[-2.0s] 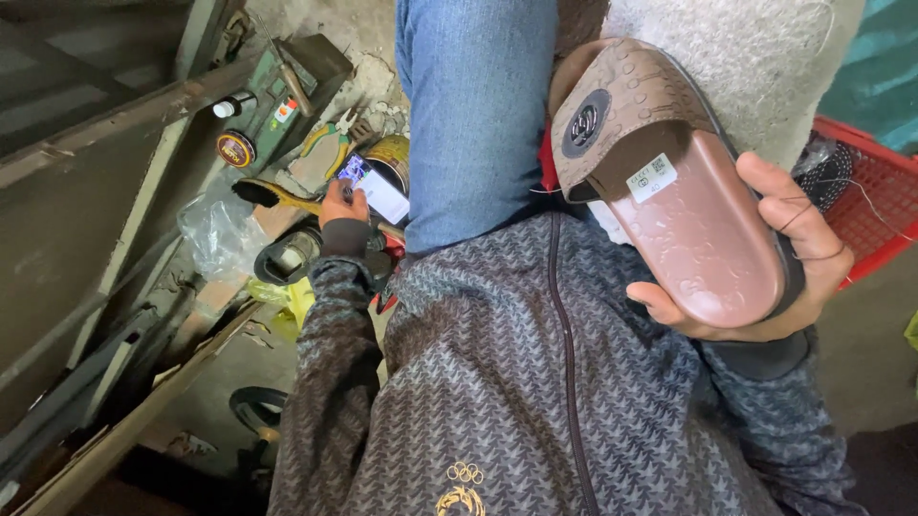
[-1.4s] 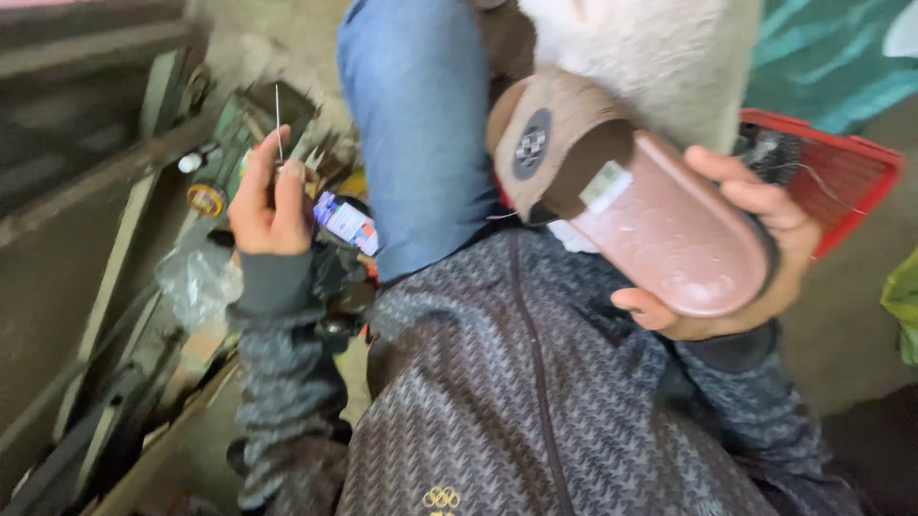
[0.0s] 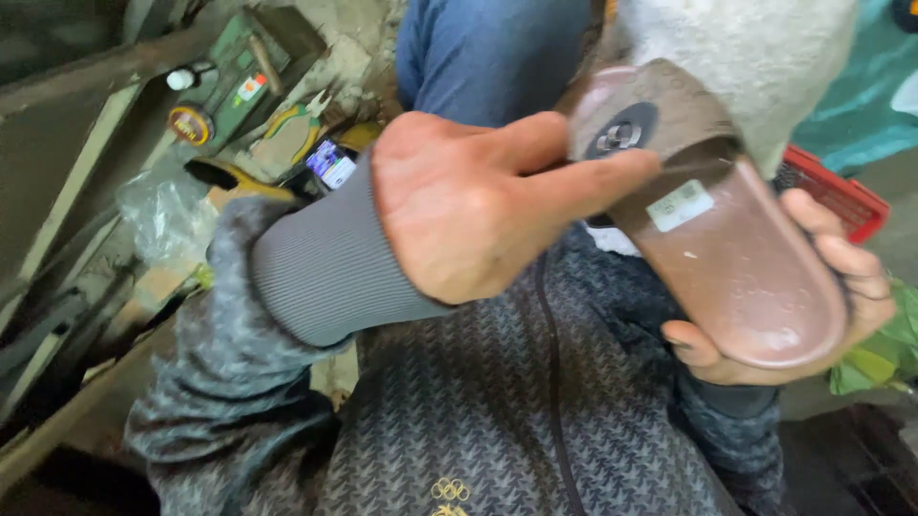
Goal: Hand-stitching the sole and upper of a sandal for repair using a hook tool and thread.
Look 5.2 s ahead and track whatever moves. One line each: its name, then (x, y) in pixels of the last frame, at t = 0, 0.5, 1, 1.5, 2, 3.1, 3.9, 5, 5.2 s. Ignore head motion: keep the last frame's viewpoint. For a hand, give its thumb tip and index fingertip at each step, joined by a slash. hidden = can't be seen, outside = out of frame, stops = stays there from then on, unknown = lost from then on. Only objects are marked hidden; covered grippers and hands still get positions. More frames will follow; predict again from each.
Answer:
pinkish-brown slide sandal: (703, 215) (716, 222) (734, 223) (728, 222) (727, 222) (692, 222) (626, 221) (511, 207) (527, 201)
stitching hook awl: (620, 214) (625, 226) (642, 159) (618, 179) (623, 179) hidden (503, 158) (468, 146) (469, 140)
thin stitching thread: (850, 272) (855, 275) (877, 282) (865, 273) (868, 272) hidden (684, 175) (679, 138) (678, 133)
left hand: (567, 186)/(642, 156) (552, 250)/(630, 214) (587, 220)/(651, 163) (594, 218)/(658, 163) (597, 217)/(662, 164) (572, 219)/(628, 180) (495, 147)/(528, 152) (488, 160)/(478, 130) (502, 149)/(498, 115)
right hand: (671, 331)/(842, 245) (668, 340)/(842, 256) (678, 342)/(840, 239) (680, 334)/(833, 239) (681, 335)/(834, 240) (661, 284)/(746, 208) (657, 244)/(687, 201) (740, 223)/(729, 215) (843, 134)/(860, 141)

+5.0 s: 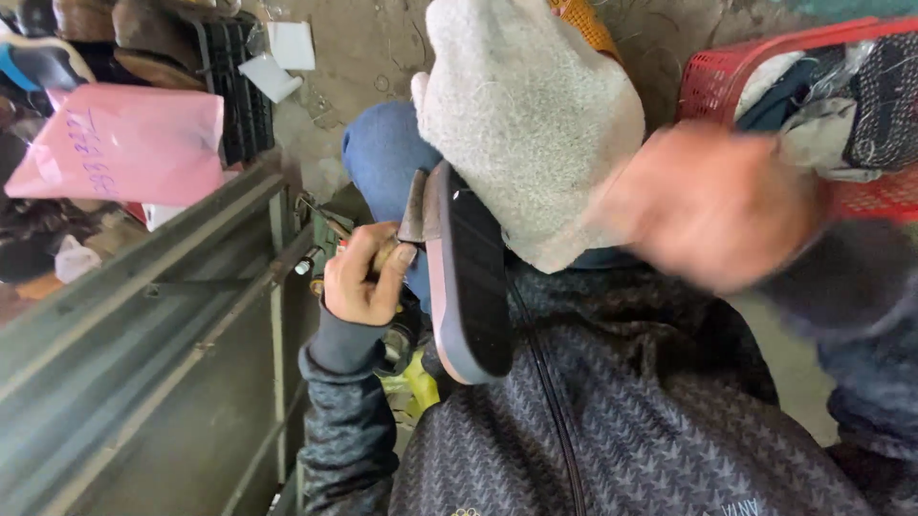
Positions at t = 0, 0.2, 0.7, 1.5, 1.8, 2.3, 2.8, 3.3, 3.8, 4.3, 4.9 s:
stitching hook awl: (390, 249) (381, 248) (384, 254) (399, 256) (404, 257) (362, 313) (395, 289) (389, 270) (409, 287) (455, 275) (470, 228)
thin stitching thread: (520, 166) (526, 159) (570, 134) (472, 192) (466, 209) (401, 277) (427, 242) (415, 239) (448, 285) (470, 252) (486, 197)
left hand: (407, 252)/(397, 234) (406, 242)/(397, 221) (415, 244)/(402, 220) (409, 232)/(407, 201) (430, 251)/(402, 238) (397, 311)/(361, 315) (418, 285)/(396, 290) (406, 262)/(407, 249) (427, 279)/(437, 273) (469, 265)/(472, 265) (446, 216)/(444, 232)
right hand: (607, 205)/(611, 197) (667, 76)/(680, 74) (520, 248)/(517, 258) (492, 193)/(459, 162) (477, 209)/(443, 182) (501, 211)/(486, 206) (495, 223)/(480, 185) (531, 336)/(483, 293) (503, 354)/(465, 323) (516, 351)/(493, 302) (513, 347)/(499, 285)

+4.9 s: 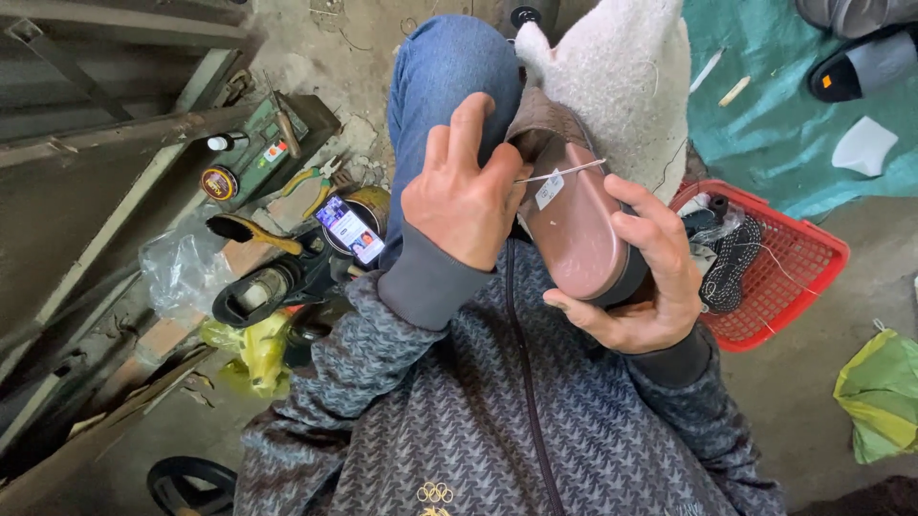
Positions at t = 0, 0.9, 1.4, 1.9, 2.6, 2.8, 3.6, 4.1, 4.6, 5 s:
pinkish-brown slide sandal: (574, 198) (581, 185) (594, 192) (586, 194) (539, 202) (539, 202) (539, 202) (562, 201) (562, 216) (573, 218)
stitching hook awl: (531, 179) (525, 164) (538, 174) (503, 217) (451, 232) (457, 244) (467, 249) (517, 244) (508, 245) (504, 249)
thin stitching thread: (559, 161) (559, 153) (568, 163) (532, 197) (500, 191) (508, 192) hidden hidden hidden hidden
left hand: (510, 158)/(507, 170) (500, 133)/(530, 141) (530, 127)/(534, 149) (512, 184)/(511, 185) (468, 220)/(487, 214) (491, 226)/(512, 218) (492, 246)/(520, 204) (538, 246)/(551, 193) stops
right hand: (550, 296)/(619, 221) (567, 279)/(642, 188) (590, 297)/(660, 216) (576, 300)/(634, 221) (598, 200)/(608, 213) (713, 173)/(705, 216) (614, 181)/(594, 199) (602, 270)/(604, 218) (586, 289)/(626, 284) (538, 262)/(599, 186)

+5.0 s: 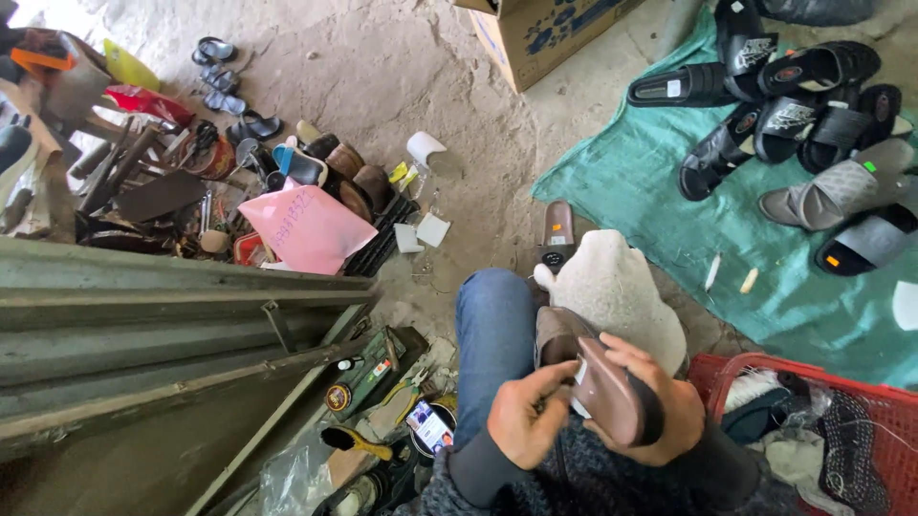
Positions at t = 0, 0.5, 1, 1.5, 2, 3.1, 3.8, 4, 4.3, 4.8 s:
pinkish-brown slide sandal: (595, 376) (629, 342) (615, 340) (609, 339) (614, 341) (576, 357) (573, 350) (558, 350) (524, 379) (532, 377)
stitching hook awl: (545, 401) (493, 330) (576, 358) (578, 330) (583, 329) (494, 351) (510, 342) (500, 335) (481, 344) (490, 342)
thin stitching thread: hidden hidden (659, 300) (659, 300) (659, 300) (659, 300) (659, 300) (659, 300) (652, 314) (621, 295)
left hand: (568, 393)/(574, 360) (491, 345)/(499, 322) (552, 385)/(572, 361) (553, 365)/(578, 339) (559, 360)/(582, 335) (496, 355)/(521, 347) (521, 344)/(528, 339) (509, 341)/(512, 338) (501, 344)/(495, 341) (512, 348)/(499, 337)
right hand: (586, 423)/(614, 353) (646, 394)/(677, 326) (618, 391)/(667, 333) (608, 392)/(662, 336) (615, 396)/(666, 341) (585, 387)/(587, 342) (595, 378)/(582, 341) (578, 380)/(564, 340) (704, 330)/(717, 341) (589, 339)/(595, 346)

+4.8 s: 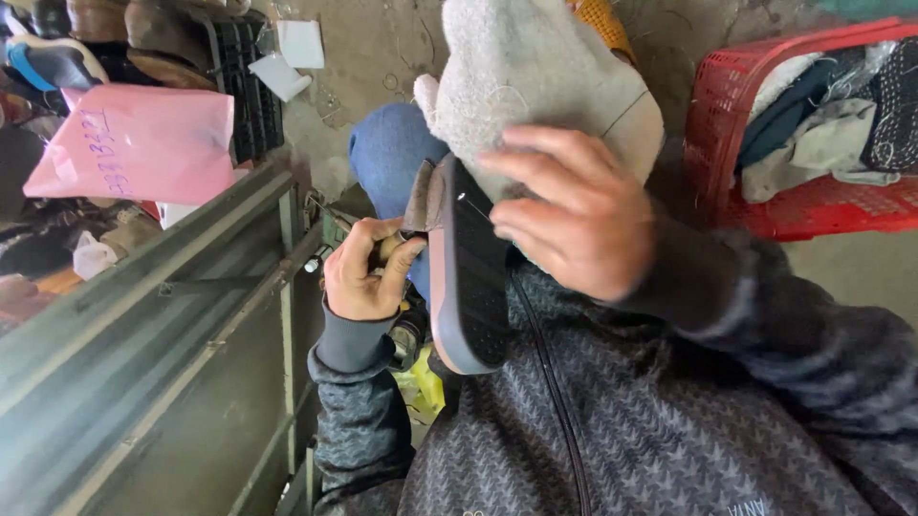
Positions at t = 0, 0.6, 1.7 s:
stitching hook awl: (389, 248) (401, 243) (363, 303)
thin stitching thread: (478, 209) (456, 200) (384, 274)
left hand: (418, 243)/(399, 233) (415, 227)/(405, 178) (400, 295)/(358, 294)
right hand: (494, 219)/(508, 223) (491, 198)/(454, 173) (520, 221)/(493, 222)

